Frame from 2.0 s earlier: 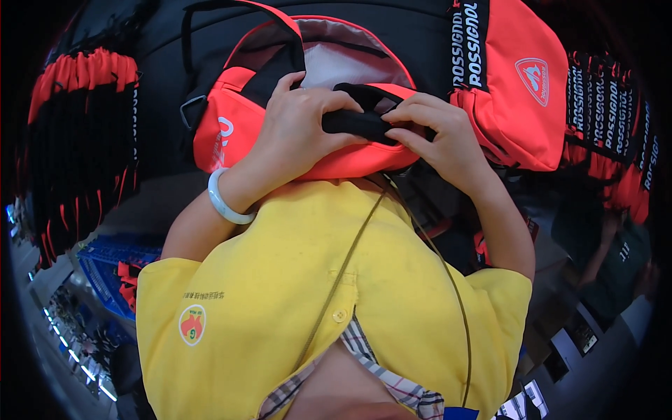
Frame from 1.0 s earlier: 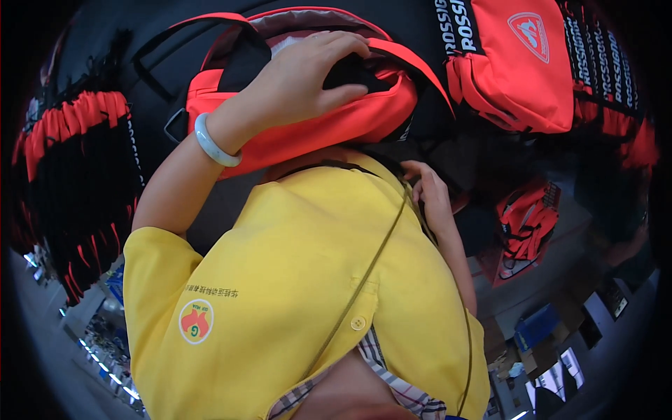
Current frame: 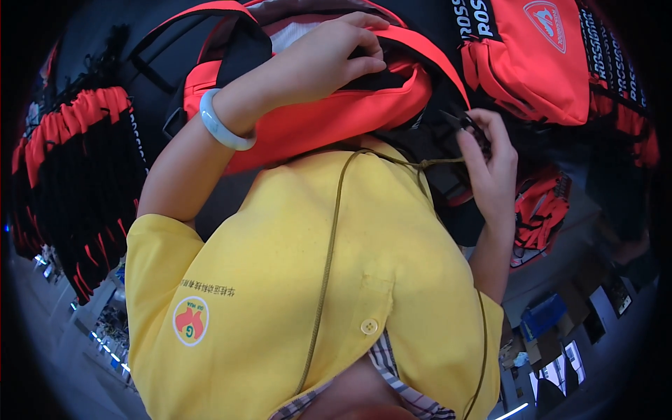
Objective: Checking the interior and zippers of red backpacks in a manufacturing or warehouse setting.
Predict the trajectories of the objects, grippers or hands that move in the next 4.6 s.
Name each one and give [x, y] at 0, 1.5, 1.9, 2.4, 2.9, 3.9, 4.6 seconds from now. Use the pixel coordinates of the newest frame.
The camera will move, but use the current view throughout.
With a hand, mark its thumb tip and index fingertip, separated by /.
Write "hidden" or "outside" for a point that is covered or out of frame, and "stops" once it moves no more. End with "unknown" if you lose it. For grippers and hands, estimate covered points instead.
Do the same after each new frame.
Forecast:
black thread snips: [467, 126] [457, 104] [454, 119] [431, 119] [418, 110] [412, 143] [410, 140]
left hand: [379, 64]/[368, 60] [119, 180]/[137, 190] [353, 122]/[361, 84] [356, 119]/[357, 81] [352, 131]/[352, 93] [364, 133]/[357, 100] [361, 136]/[358, 99]
right hand: [466, 132]/[467, 122] [461, 115]/[468, 123] [416, 107]/[415, 104] [400, 117]/[404, 113] [403, 99]/[405, 99] [403, 145]/[415, 153] [405, 143]/[415, 145]

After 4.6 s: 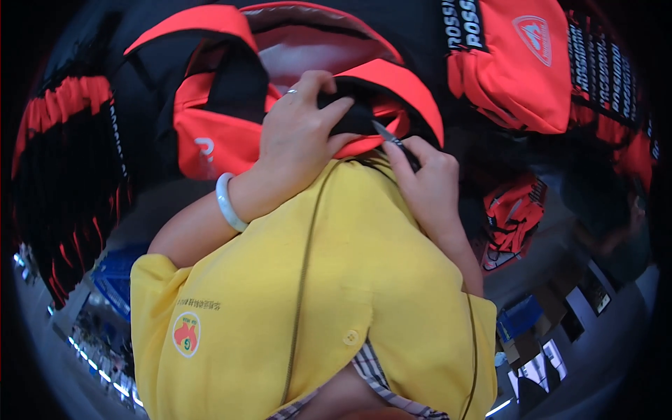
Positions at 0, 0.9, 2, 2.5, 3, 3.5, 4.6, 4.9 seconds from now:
red HERO backpack: [289, 110] [273, 84] [386, 43] [411, 50] [622, 218] stops
black thread snips: [395, 143] [399, 141] [612, 196] [640, 219] [642, 219] [643, 215] [641, 229] [608, 211]
left hand: [346, 137]/[346, 101] [323, 109]/[328, 76] outside outside unknown
right hand: [390, 146]/[399, 148] [391, 140]/[396, 144] [613, 191]/[613, 189] [640, 217]/[640, 215] [644, 216]/[643, 218] [645, 213]/[644, 214] [643, 228]/[640, 225] [609, 210]/[607, 209]

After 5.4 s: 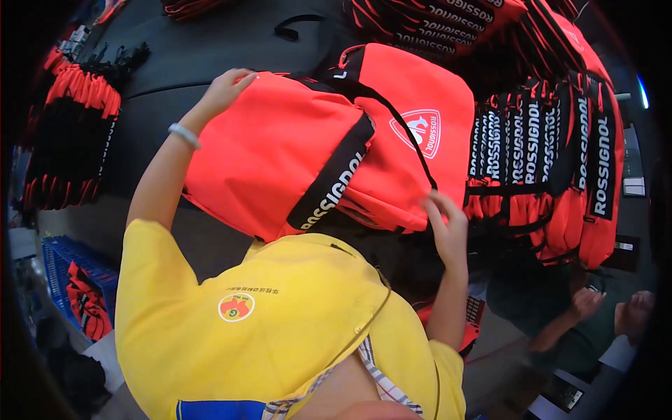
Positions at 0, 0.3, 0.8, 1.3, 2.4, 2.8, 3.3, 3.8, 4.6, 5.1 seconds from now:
red HERO backpack: [278, 155] [270, 153] [272, 161] [345, 177] [339, 195] [350, 193] [365, 195] [361, 187] [332, 185] [327, 185]
left hand: [254, 75]/[254, 75] [290, 65]/[287, 66] [298, 77]/[289, 73] [392, 76]/[401, 80] [332, 91]/[347, 90] [343, 90]/[350, 91] [355, 94]/[356, 84] [372, 142]/[398, 105] [359, 155]/[374, 153] [359, 158]/[369, 164]
right hand: [427, 204]/[425, 195] [330, 116]/[341, 94] [358, 223]/[348, 211] [376, 161]/[411, 137] [340, 181]/[365, 164] [355, 202]/[389, 192] [388, 234]/[410, 230] [382, 256]/[401, 233] [387, 158]/[398, 150] [379, 153]/[393, 151]

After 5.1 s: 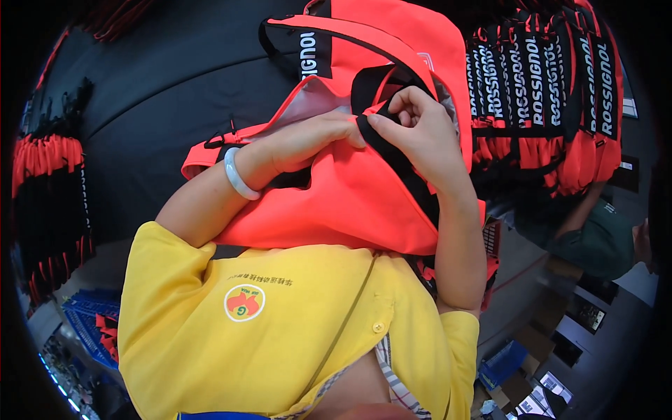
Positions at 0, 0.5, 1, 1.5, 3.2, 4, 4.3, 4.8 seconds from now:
red HERO backpack: [336, 184] [339, 181] [346, 184] [346, 185] [350, 170] [347, 170] [350, 171] [339, 165]
left hand: [359, 135]/[371, 138] [339, 124]/[351, 134] [369, 114]/[370, 113] [344, 111]/[355, 117] [327, 94]/[328, 96] [314, 104]/[316, 112] [316, 107]/[323, 109] [304, 93]/[315, 66]
right hand: [380, 123]/[394, 117] [431, 146]/[430, 139] [401, 164]/[419, 158] [423, 180]/[424, 150] [405, 190]/[420, 177] [409, 209]/[429, 192] [404, 205]/[421, 193] [406, 196]/[422, 183]

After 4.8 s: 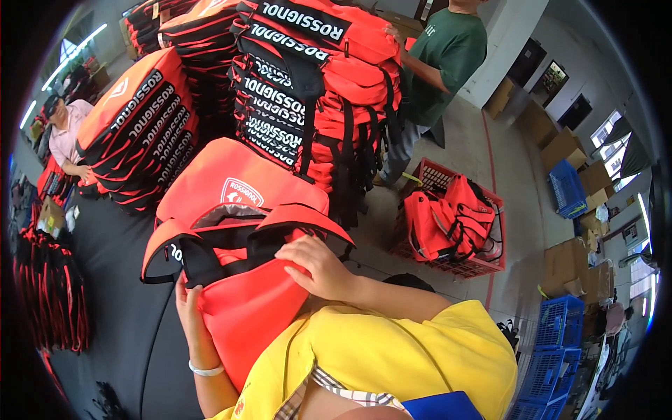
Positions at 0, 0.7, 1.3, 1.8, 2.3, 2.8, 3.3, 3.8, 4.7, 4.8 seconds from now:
red HERO backpack: [247, 299] [217, 320] [206, 338] [210, 330] [207, 333] [208, 333] [204, 338] [190, 390] [207, 368] [204, 371]
left hand: [197, 287]/[188, 267] [155, 301]/[135, 275] [144, 306]/[125, 283] [149, 299]/[133, 278] [215, 317]/[205, 297] [223, 334]/[211, 323] [222, 334]/[212, 332] [158, 407]/[151, 407] [217, 376]/[202, 364] [187, 374]/[178, 367]
right hand: [288, 270]/[281, 257] [246, 285]/[245, 274] [239, 303]/[239, 297] [242, 310]/[228, 292] [251, 320]/[229, 300] [263, 335]/[251, 331] [272, 302]/[252, 257] [223, 321]/[194, 278] [243, 360]/[236, 343] [251, 366]/[244, 349]

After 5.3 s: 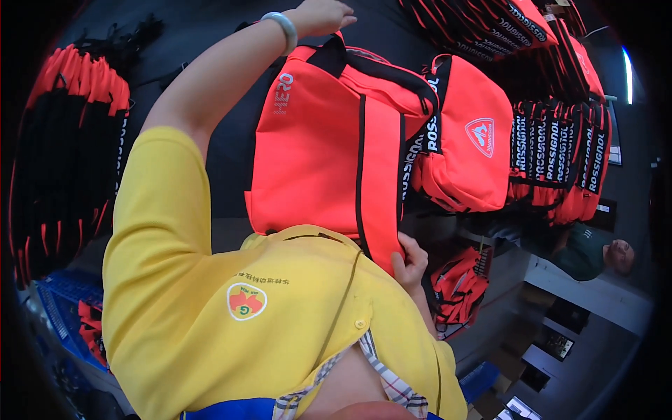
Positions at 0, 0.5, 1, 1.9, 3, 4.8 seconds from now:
red HERO backpack: [331, 147] [340, 140] [349, 146] [352, 147] [330, 161] [332, 157]
left hand: [345, 23]/[348, 13] [341, 38]/[320, 41] [304, 149]/[332, 134] [299, 193]/[266, 142] [254, 174]/[240, 132] [267, 189]/[259, 168]
right hand: [391, 252]/[396, 235] [401, 250]/[405, 243] [403, 182]/[380, 181] [358, 187]/[336, 188] [376, 224]/[382, 199] [362, 219]/[364, 205]

